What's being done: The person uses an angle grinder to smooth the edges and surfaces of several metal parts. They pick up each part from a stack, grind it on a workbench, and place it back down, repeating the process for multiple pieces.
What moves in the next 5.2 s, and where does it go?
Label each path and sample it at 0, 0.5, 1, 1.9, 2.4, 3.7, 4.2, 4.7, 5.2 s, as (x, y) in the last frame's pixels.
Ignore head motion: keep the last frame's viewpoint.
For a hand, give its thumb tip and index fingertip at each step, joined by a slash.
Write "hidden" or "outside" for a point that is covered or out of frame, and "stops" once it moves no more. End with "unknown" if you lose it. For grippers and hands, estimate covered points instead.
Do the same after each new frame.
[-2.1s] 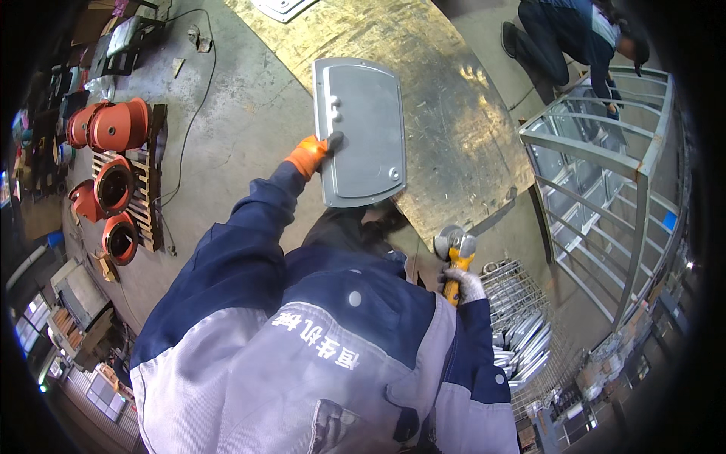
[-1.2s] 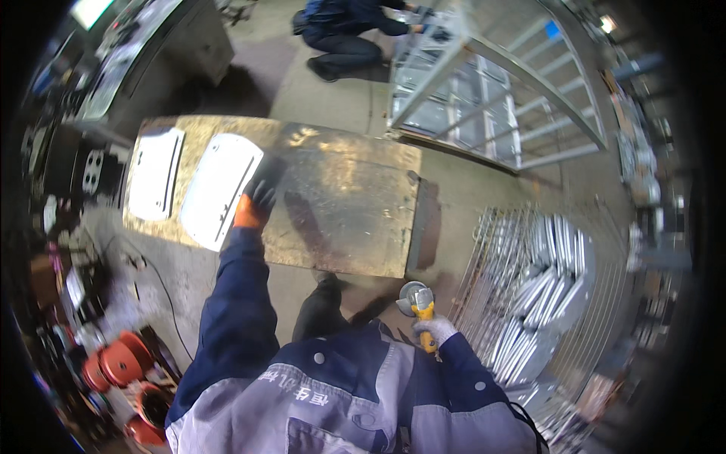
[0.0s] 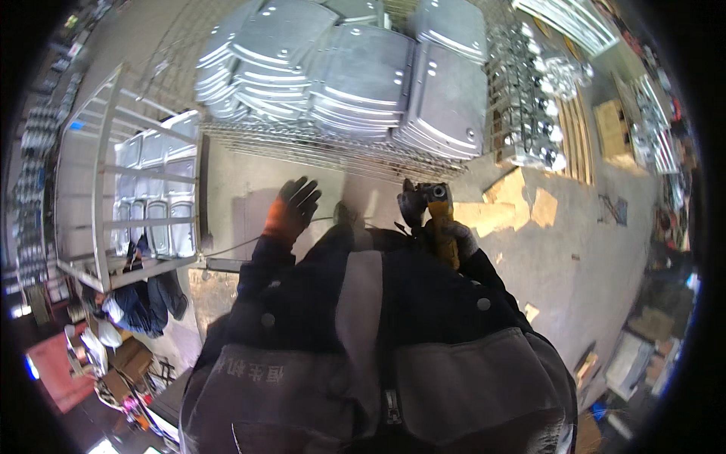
yellow angle grinder: (440, 216) (460, 239) (505, 233) (510, 174) (464, 149) (242, 332) (252, 362) (255, 360) (264, 348)
gray metal cover plate: (448, 98) (448, 98) (453, 92) (368, 79) (331, 140) (267, 345) stops
left hand: (306, 196)/(315, 186) (406, 132)/(409, 139) (423, 116)/(425, 115) (306, 64)/(315, 60) (267, 171)/(275, 162) (280, 385)/(280, 366) (283, 386)/(275, 362) (281, 381)/(276, 364) (278, 371)/(281, 371)
right hand: (447, 226)/(428, 227) (459, 267)/(455, 251) (503, 255)/(491, 243) (512, 199)/(495, 184) (478, 174)/(458, 167) (250, 334)/(254, 330) (259, 365)/(260, 359) (261, 363)/(264, 356) (269, 349)/(271, 343)

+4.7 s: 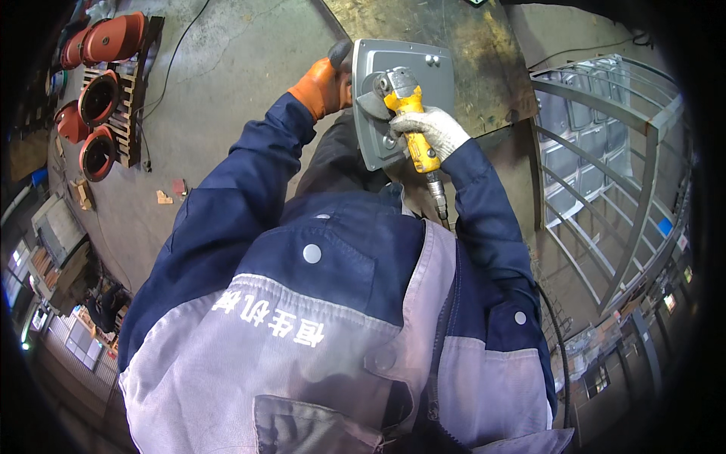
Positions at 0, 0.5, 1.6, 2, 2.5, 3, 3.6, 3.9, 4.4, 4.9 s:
yellow angle grinder: (407, 111) (400, 123) (377, 142) (409, 138) (430, 140) (463, 144) (460, 143) (447, 77) (406, 32) (438, 59)
gray metal cover plate: (399, 99) (400, 72) (387, 78) (379, 80) (379, 84) (375, 83) (372, 71) (376, 64) stops
left hand: (343, 47)/(369, 67) (359, 41)/(355, 40) (335, 26)/(332, 43) (328, 25)/(325, 44) (332, 25)/(330, 45) (331, 23)/(329, 43) (326, 20)/(322, 35) (335, 15)/(332, 28) (337, 6)/(343, 22) (337, 8)/(332, 26)
right hand: (395, 123)/(395, 126) (391, 141)/(392, 140) (370, 164)/(373, 154) (398, 154)/(399, 150) (419, 152)/(420, 146) (453, 152)/(451, 153) (449, 150)/(446, 148) (435, 85)/(432, 88) (392, 39)/(390, 47) (424, 62)/(424, 69)

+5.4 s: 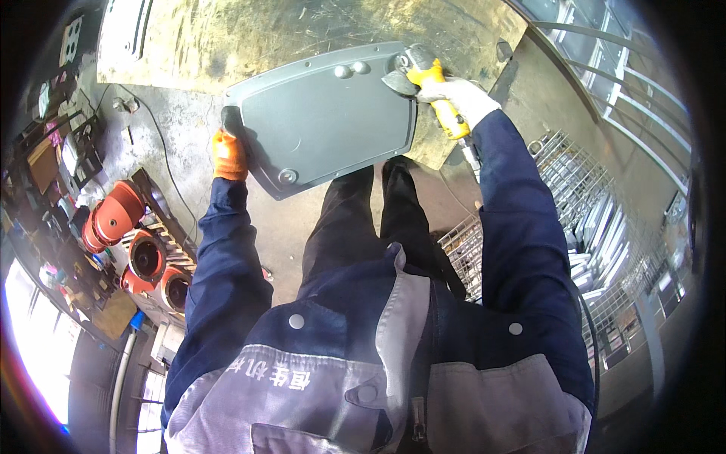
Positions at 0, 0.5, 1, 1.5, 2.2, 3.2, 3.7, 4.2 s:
yellow angle grinder: (431, 82) (445, 84) (430, 92) (442, 149) (484, 227) (388, 255) (419, 223) (450, 202)
gray metal cover plate: (321, 117) (322, 116) (324, 117) (322, 115) (354, 146) (352, 134) stops
left hand: (230, 122)/(244, 128) (224, 114)/(240, 131) (224, 115)/(239, 128) (223, 111)/(238, 123) (261, 149)/(283, 142) (273, 157)/(287, 150) (266, 153)/(279, 149) (260, 154)/(278, 151)
right hand: (421, 96)/(424, 98) (434, 97)/(436, 97) (421, 96)/(415, 97) (438, 152)/(425, 152) (475, 249)/(469, 229) (396, 285)/(396, 257) (415, 254)/(415, 230) (441, 229)/(439, 211)

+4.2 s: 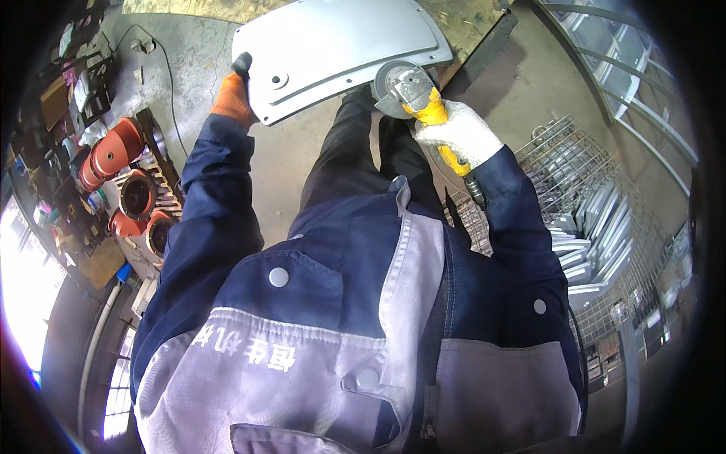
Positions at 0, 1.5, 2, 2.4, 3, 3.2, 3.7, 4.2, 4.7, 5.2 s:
yellow angle grinder: (429, 110) (465, 100) (451, 54) (412, 22) (417, 47) (421, 69) (435, 23) (434, 25) (443, 77) (444, 112)
gray metal cover plate: (338, 52) (323, 52) (336, 62) (342, 63) (339, 61) (337, 60) (341, 62) (339, 60) (334, 58) (336, 49)
left hand: (248, 56)/(267, 62) (245, 65)/(256, 72) (255, 81)/(271, 91) (265, 89)/(280, 92) (262, 84)/(278, 89) (261, 83)/(275, 89) (263, 83)/(277, 87) (261, 83)/(275, 87) (257, 83)/(275, 87) (256, 67)/(274, 77)
right hand: (417, 136)/(418, 122) (451, 118)/(451, 108) (440, 63)/(439, 63) (400, 30)/(403, 32) (408, 57)/(407, 57) (412, 78)/(410, 77) (425, 34)/(426, 36) (427, 31)/(424, 37) (438, 86)/(432, 86) (437, 128)/(435, 123)

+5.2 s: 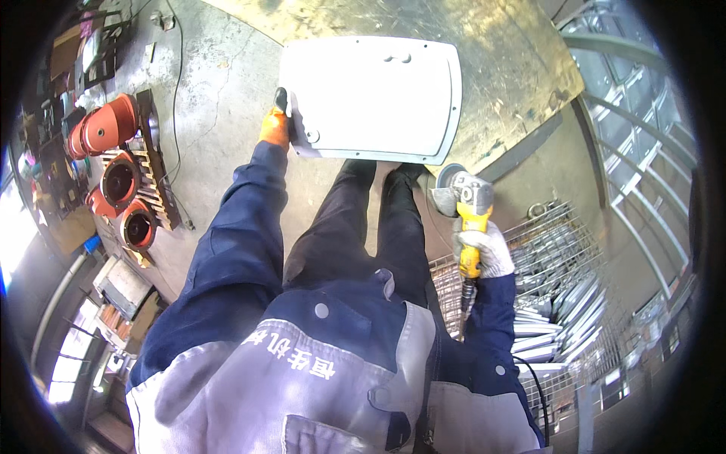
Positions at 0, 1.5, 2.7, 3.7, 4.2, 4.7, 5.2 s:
yellow angle grinder: (473, 218) (528, 108) (516, 231) (544, 232) (510, 176) (448, 95) (447, 97)
gray metal cover plate: (370, 98) (388, 88) (401, 69) (321, 29) (362, 110) stops
left hand: (279, 95)/(294, 110) (278, 67)/(292, 77) (385, 129)/(398, 140) (269, 65)/(293, 52) (271, 118)/(288, 125) (281, 121)/(299, 128) (283, 122)/(299, 125)
right hand: (462, 234)/(459, 224) (515, 117)/(510, 118) (508, 242)/(504, 231) (527, 254)/(524, 228) (497, 191)/(493, 181) (434, 106)/(434, 105) (432, 107)/(432, 108)

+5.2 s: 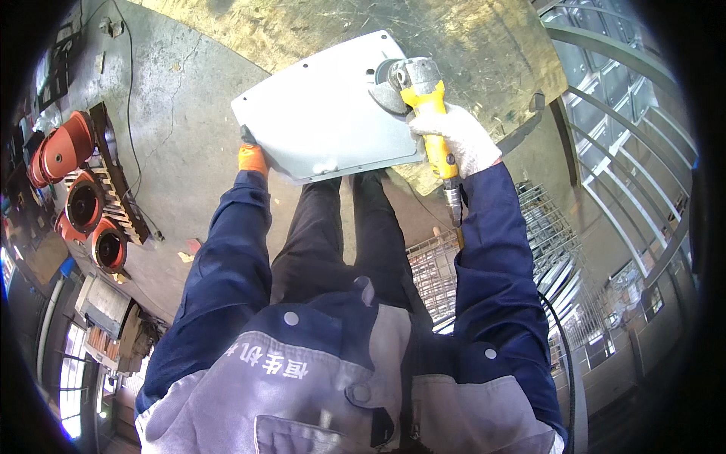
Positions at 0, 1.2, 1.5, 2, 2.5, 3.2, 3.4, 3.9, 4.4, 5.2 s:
yellow angle grinder: (428, 110) (454, 163) (442, 112) (414, 93) (377, 96) (379, 79) (425, 77) (531, 255) (438, 302) (440, 243)
gray metal cover plate: (327, 110) (331, 110) (331, 113) (334, 115) (330, 117) (334, 113) (332, 114) (320, 18) outside outside
left hand: (243, 130)/(259, 128) (228, 101)/(245, 114) (225, 100)/(240, 109) (228, 101)/(244, 110) (229, 99)/(242, 106) (228, 92)/(240, 99) (232, 91)/(240, 97) (210, 23)/(214, 34) (215, 50)/(232, 52) (241, 170)/(246, 165)
right hand: (412, 124)/(410, 121) (441, 185)/(444, 174) (425, 134)/(431, 123) (397, 113)/(405, 108) (360, 121)/(373, 115) (360, 107)/(371, 101) (411, 100)/(417, 97) (517, 268)/(509, 247) (426, 311)/(422, 295) (411, 255)/(416, 248)

